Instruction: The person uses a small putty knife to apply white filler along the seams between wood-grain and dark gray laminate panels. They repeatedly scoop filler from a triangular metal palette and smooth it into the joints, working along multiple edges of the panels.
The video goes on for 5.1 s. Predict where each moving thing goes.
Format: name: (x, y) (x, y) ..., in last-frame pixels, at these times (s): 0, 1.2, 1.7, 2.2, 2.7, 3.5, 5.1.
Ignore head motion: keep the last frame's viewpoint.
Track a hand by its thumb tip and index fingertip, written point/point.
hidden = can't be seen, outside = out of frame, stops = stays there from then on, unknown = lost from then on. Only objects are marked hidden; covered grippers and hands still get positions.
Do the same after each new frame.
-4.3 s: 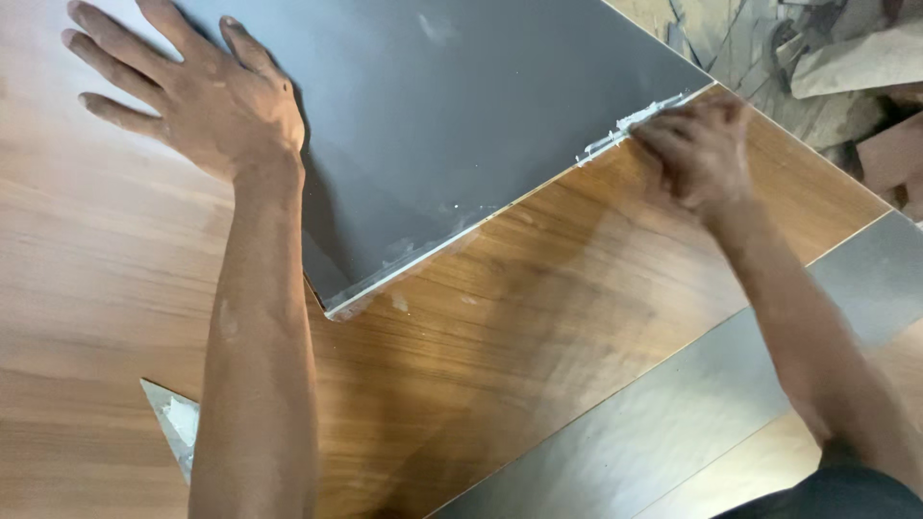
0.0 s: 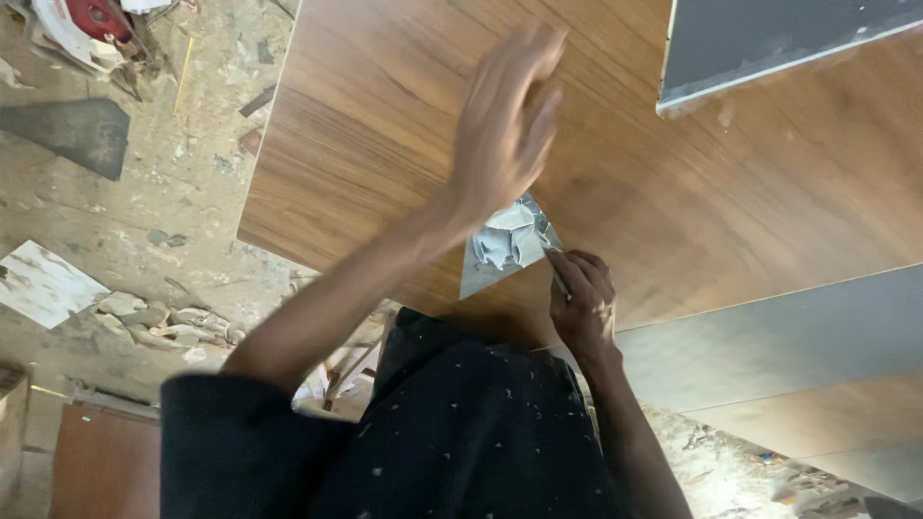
small metal putty knife: (554, 268) (573, 248) (873, 86) (867, 46) outside outside (528, 274)
left hand: (566, 90)/(569, 32) (474, 263)/(447, 216) outside unknown
right hand: (560, 274)/(553, 253) (585, 262)/(587, 244) (876, 104)/(879, 72) (866, 74)/(867, 56) (921, 59)/(907, 35) outside (528, 273)/(533, 259)

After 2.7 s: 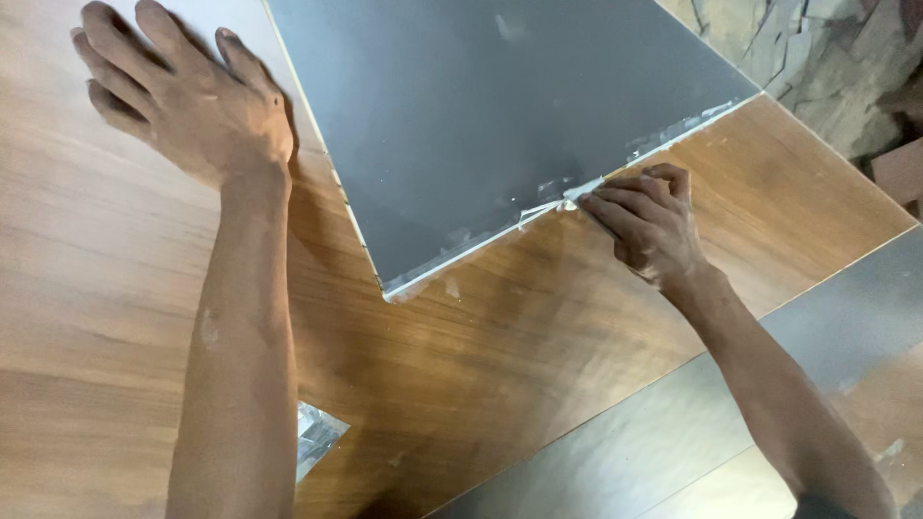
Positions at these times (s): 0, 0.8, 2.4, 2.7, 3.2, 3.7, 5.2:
small metal putty knife: (586, 195) (802, 120) (343, 461) (286, 444) (324, 514) (338, 288) (360, 264)
triangular filler palette: (314, 435) (314, 435) (314, 435) (294, 417) (264, 491) (279, 439) (279, 439)
left hand: (228, 46)/(134, 4) (231, 46)/(163, 23) (286, 219)/(277, 194) (271, 385)/(269, 355) (225, 379)/(248, 350) outside outside
right hand: (594, 217)/(574, 205) (779, 108)/(782, 100) (341, 460)/(347, 442) (287, 445)/(284, 424) (315, 515)/(330, 495) (329, 286)/(345, 277) (340, 278)/(358, 261)

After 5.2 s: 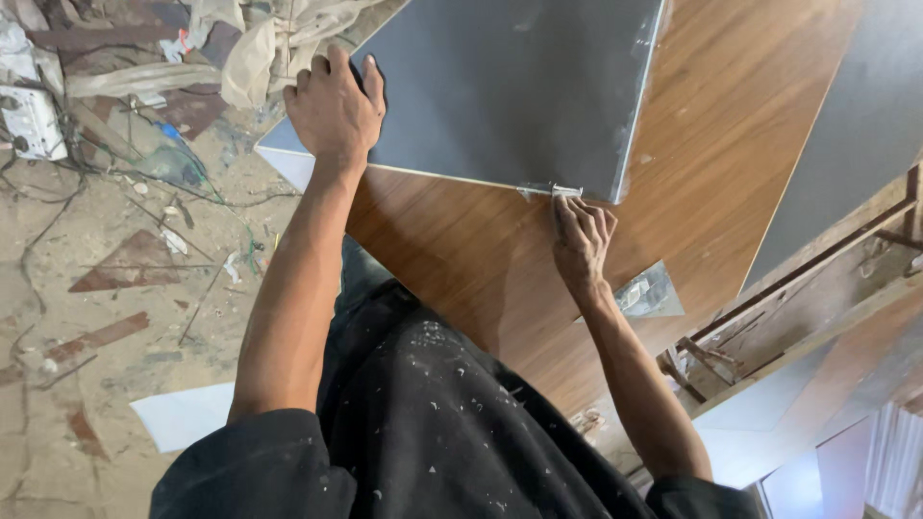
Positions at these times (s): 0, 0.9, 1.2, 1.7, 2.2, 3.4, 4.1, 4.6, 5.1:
small metal putty knife: (565, 200) (580, 206) (602, 214) (640, 210) (541, 207) (612, 204) (606, 214) (587, 232) (620, 202)
right hand: (565, 217)/(564, 201) (587, 217)/(582, 201) (610, 229)/(602, 206) (640, 210)/(639, 206) (536, 211)/(540, 197) (617, 231)/(605, 210) (612, 230)/(598, 211) (592, 247)/(589, 232) (622, 200)/(628, 195)

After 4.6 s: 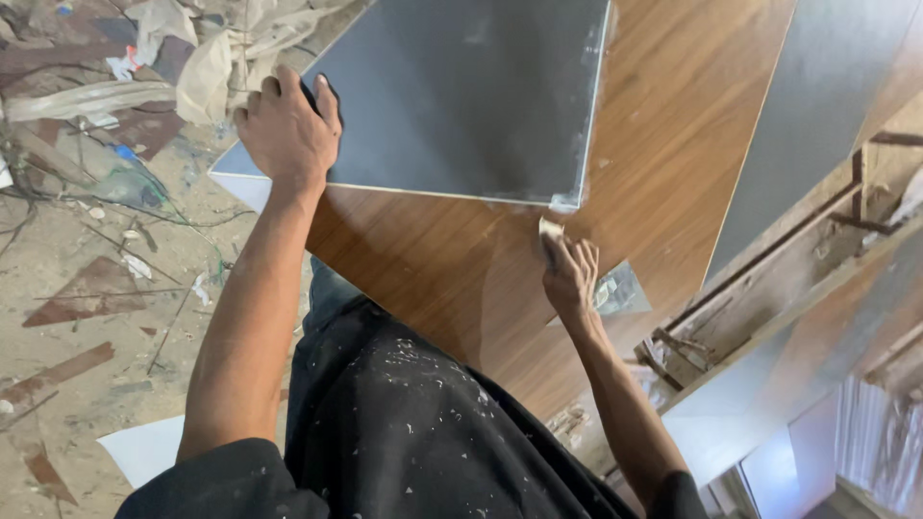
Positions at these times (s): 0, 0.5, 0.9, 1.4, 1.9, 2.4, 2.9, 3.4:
small metal putty knife: (551, 235) (582, 203) (481, 194) (618, 325) (607, 289) (586, 297) (605, 275) (699, 280)
triangular filler palette: (617, 294) (617, 294) (617, 294) (617, 294) (605, 295) (595, 282) (597, 281) (608, 291)
left hand: (321, 80)/(295, 89) (315, 75)/(291, 86) (312, 70)/(288, 82) (473, 220)/(474, 204) (582, 260)/(598, 252) (555, 247)/(580, 236) (539, 289)/(589, 239) (607, 258)/(612, 221)
right hand: (557, 249)/(553, 235) (584, 201)/(589, 196) (485, 195)/(482, 187) (615, 330)/(622, 317) (598, 308)/(609, 287) (576, 320)/(583, 297) (616, 271)/(617, 273) (705, 281)/(701, 279)

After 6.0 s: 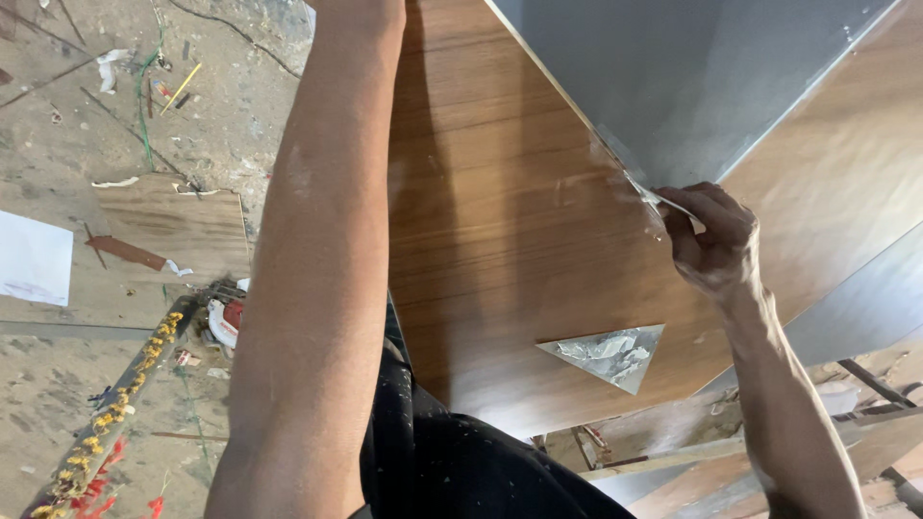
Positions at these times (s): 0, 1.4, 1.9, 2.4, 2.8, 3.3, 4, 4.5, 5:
small metal putty knife: (666, 203) (698, 359) (613, 345) (564, 346) (586, 380) (802, 184) outside outside outside
right hand: (674, 205)/(663, 187) (695, 374)/(702, 365) (594, 365)/(611, 353) (555, 356)/(575, 341) (582, 384)/(585, 374) (803, 189)/(810, 185) outside outside outside

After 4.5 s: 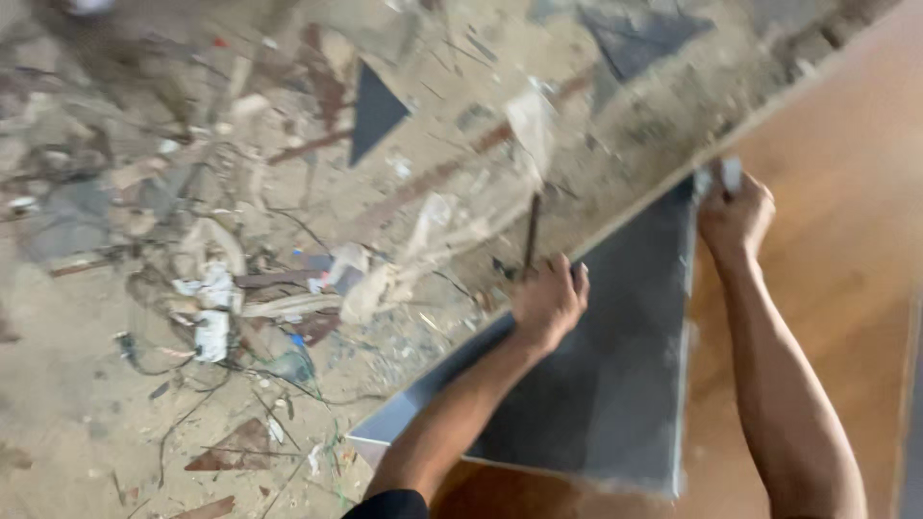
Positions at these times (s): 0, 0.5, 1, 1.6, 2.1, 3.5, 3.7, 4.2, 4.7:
small metal putty knife: (718, 179) (718, 186) (729, 215) (741, 250) (752, 314) (745, 459) (746, 484) outside outside
left hand: (585, 271)/(559, 270) (585, 268)/(559, 270) (585, 266)/(566, 271) (602, 255)/(574, 250) (614, 264)/(585, 264) (616, 268)/(586, 266) (618, 270)/(591, 262) (613, 270)/(584, 268) (625, 267)/(596, 262)
right hand: (719, 172)/(721, 184) (711, 176)/(715, 184) (618, 168)/(629, 175) (737, 245)/(746, 253) (754, 320)/(754, 316) (744, 469)/(742, 466) (746, 493)/(745, 481) outside/(743, 518) outside

